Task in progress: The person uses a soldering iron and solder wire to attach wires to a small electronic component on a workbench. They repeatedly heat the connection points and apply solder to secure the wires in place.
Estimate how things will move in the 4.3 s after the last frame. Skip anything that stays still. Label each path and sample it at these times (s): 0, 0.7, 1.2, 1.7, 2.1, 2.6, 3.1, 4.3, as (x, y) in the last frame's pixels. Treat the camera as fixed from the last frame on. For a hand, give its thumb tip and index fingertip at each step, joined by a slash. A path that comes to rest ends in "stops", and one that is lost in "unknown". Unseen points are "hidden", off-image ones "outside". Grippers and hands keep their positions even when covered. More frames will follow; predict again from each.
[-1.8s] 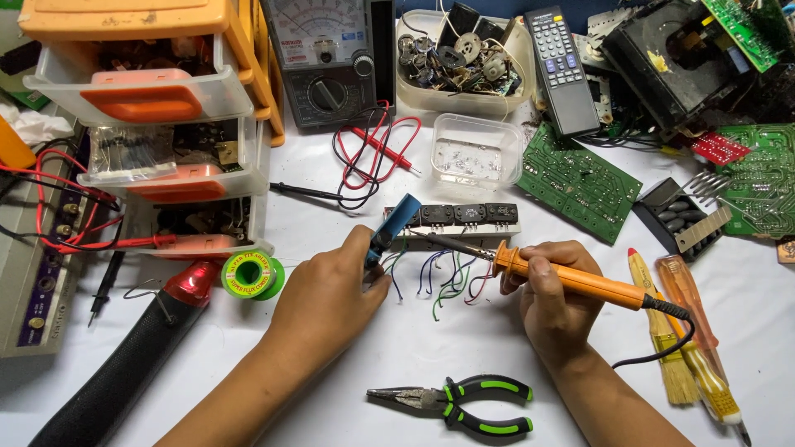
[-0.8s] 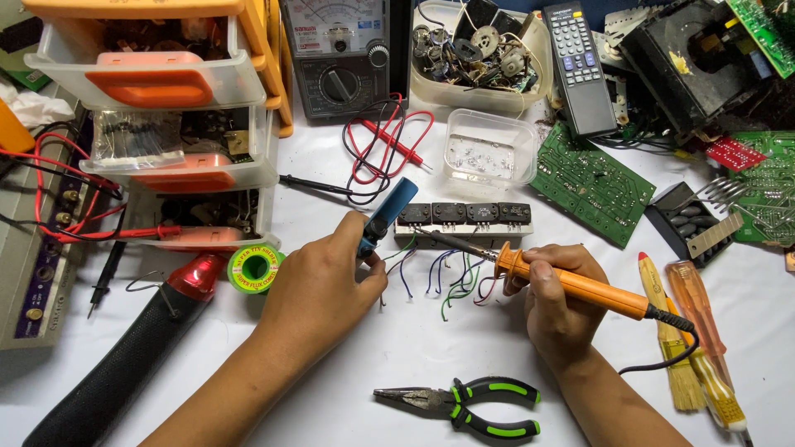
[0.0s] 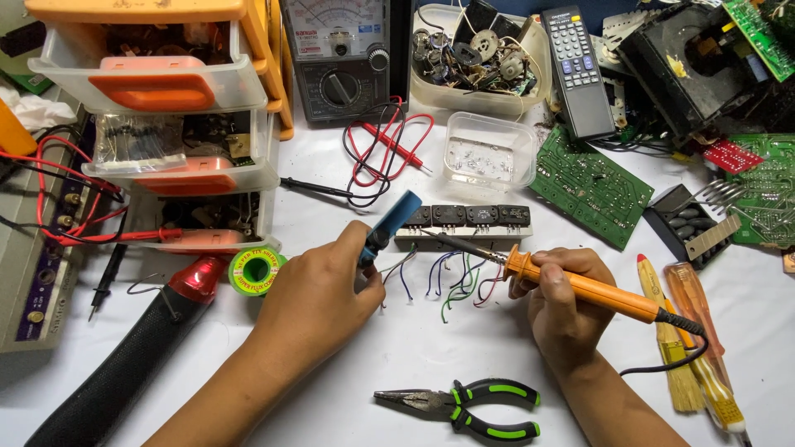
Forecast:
orange soldering iron: (569, 283) (671, 251) (634, 267) (573, 273) (568, 270) stops
blue and silver desoldering pump: (373, 245) (257, 186) (316, 148) (311, 231) (313, 233) stops
left hand: (371, 280)/(358, 259) (259, 197)/(280, 183) (320, 153)/(332, 135) (319, 252)/(331, 209) (318, 251)/(333, 213) stops
right hand: (549, 268)/(539, 266) (679, 243)/(664, 243) (622, 250)/(614, 252) (552, 253)/(533, 256) (550, 248)/(531, 254) (551, 246)/(534, 253) (555, 242)/(536, 249) (558, 243)/(538, 252)

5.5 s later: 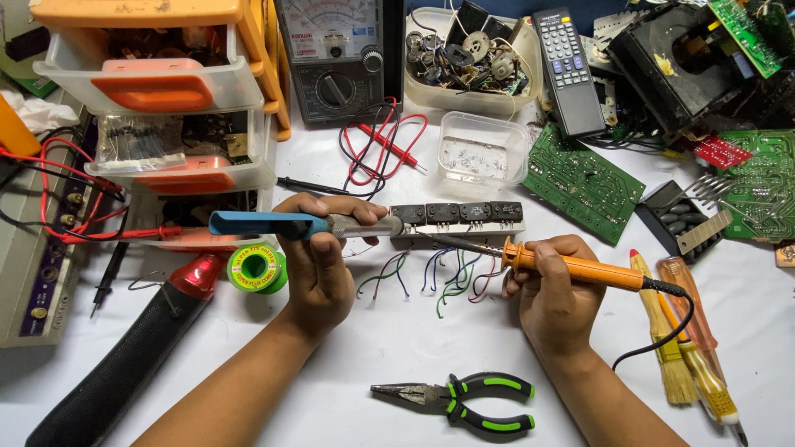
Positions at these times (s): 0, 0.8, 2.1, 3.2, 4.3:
blue and silver desoldering pump: (311, 225) (312, 225) (310, 224) (313, 225) (262, 227)
left hand: (314, 241)/(328, 212) (314, 240)/(331, 211) (315, 239)/(327, 209) (318, 242)/(333, 213) (262, 242)/(261, 202)
right hand: (544, 246)/(531, 254) (544, 245)/(530, 251) (546, 243)/(530, 252) (546, 241)/(530, 250) (560, 247)/(552, 255)

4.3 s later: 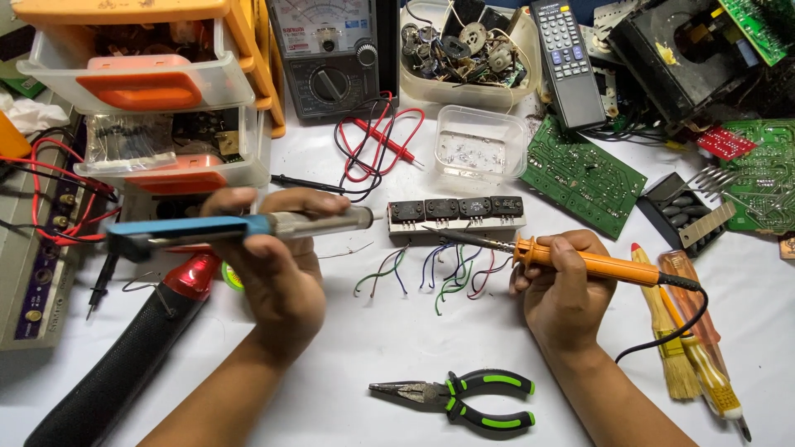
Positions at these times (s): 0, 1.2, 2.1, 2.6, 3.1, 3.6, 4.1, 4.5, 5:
orange soldering iron: (574, 261) (681, 249) (704, 248) (704, 247) (701, 250) (693, 246) (672, 248) stops
blue and silver desoldering pump: (252, 227) (465, 1) (466, 31) (468, 28) outside (381, 285) (311, 343) (319, 351) (319, 351)
left hand: (252, 243)/(252, 202) outside (460, 2)/(476, 26) outside/(474, 28) outside (400, 318)/(400, 259) (342, 357)/(353, 300) (351, 298)/(363, 254) (321, 238)/(317, 233)
right hand: (559, 243)/(552, 250) (677, 231)/(665, 236) (706, 223)/(688, 228) (703, 225)/(686, 227) (696, 227)/(679, 231) (686, 228)/(669, 229) (668, 225)/(651, 226) (668, 223)/(651, 228) (677, 221)/(648, 219)

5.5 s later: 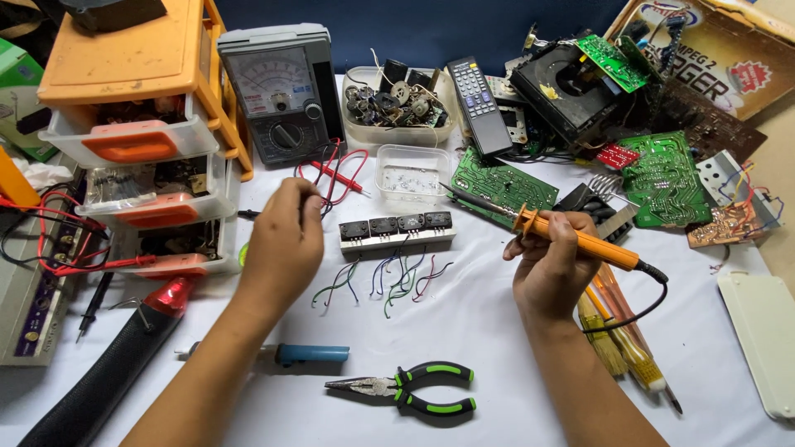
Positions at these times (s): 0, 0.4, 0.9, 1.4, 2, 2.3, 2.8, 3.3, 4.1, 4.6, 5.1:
orange soldering iron: (566, 237) (557, 241) (543, 245) (518, 261) (493, 277) (485, 275) stops
left hand: (312, 201)/(317, 198) (325, 244)/(329, 237) (330, 273)/(321, 273) (328, 253)/(320, 256) (329, 263)/(322, 260) (330, 264)/(322, 259) (330, 264)/(323, 261) (329, 263)/(322, 260) (329, 257)/(323, 253) stops
right hand: (560, 214)/(543, 218) (552, 220)/(537, 224) (538, 233)/(529, 235) (508, 247)/(497, 252) (477, 264)/(470, 267) stops

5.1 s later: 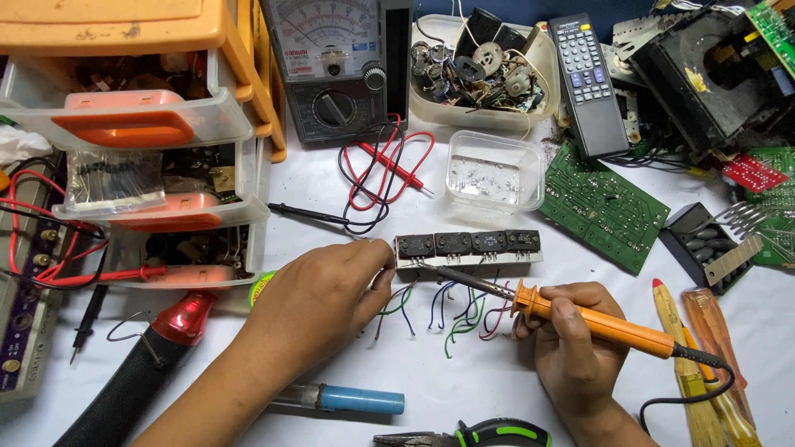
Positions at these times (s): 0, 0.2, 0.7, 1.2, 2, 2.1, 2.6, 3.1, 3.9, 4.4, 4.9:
orange soldering iron: (578, 317) (579, 318) (578, 318) (583, 318) (586, 317) (586, 318) (584, 317) (584, 316) (583, 317) (591, 315) (624, 309)
left hand: (387, 277)/(375, 273) (389, 278)/(375, 274) (389, 279)/(377, 272) (382, 275)/(374, 268) (393, 281)/(382, 277) (393, 282)/(382, 277) (392, 281)/(381, 276) (392, 280)/(381, 275) (391, 280)/(379, 277) (394, 276)/(385, 270) (419, 278)/(403, 281)
right hand: (561, 304)/(547, 298) (559, 303)/(546, 299) (559, 303)/(544, 298) (563, 302)/(549, 300) (568, 300)/(554, 296) (567, 300)/(553, 297) (564, 300)/(551, 298) (562, 299)/(550, 295) (564, 300)/(551, 295) (574, 299)/(560, 295) (606, 290)/(588, 289)

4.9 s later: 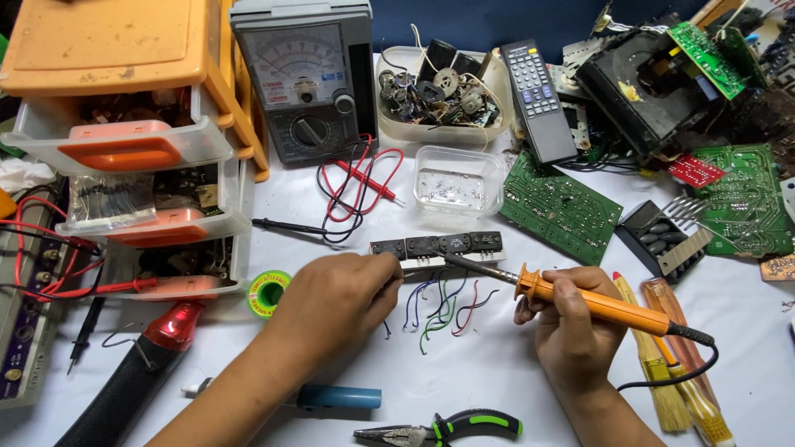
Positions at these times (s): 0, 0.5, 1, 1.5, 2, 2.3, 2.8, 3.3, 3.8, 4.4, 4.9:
orange soldering iron: (580, 299) (569, 304) (567, 304) (566, 304) (564, 304) (564, 303) (575, 303) (585, 301) (575, 304) stops
thin strand of solder wire: (386, 270) (395, 270) (399, 270) (400, 270) (400, 270) (400, 269) (401, 266) (403, 263) (404, 260) (410, 259) (411, 260)
left hand: (391, 281)/(376, 284) (377, 265)/(373, 263) (383, 269)/(381, 264) (384, 270)/(381, 266) (385, 270)/(380, 268) (386, 270)/(378, 269) (378, 261)/(374, 260) (386, 252)/(378, 250) (384, 261)/(379, 260) (394, 259)/(390, 257) (392, 258)/(392, 258)
right hand: (563, 283)/(549, 283) (550, 291)/(537, 288) (547, 291)/(536, 290) (546, 290)/(535, 289) (546, 290)/(533, 288) (546, 289)/(535, 287) (557, 289)/(544, 289) (569, 283)/(555, 286) (556, 290)/(542, 289) stops

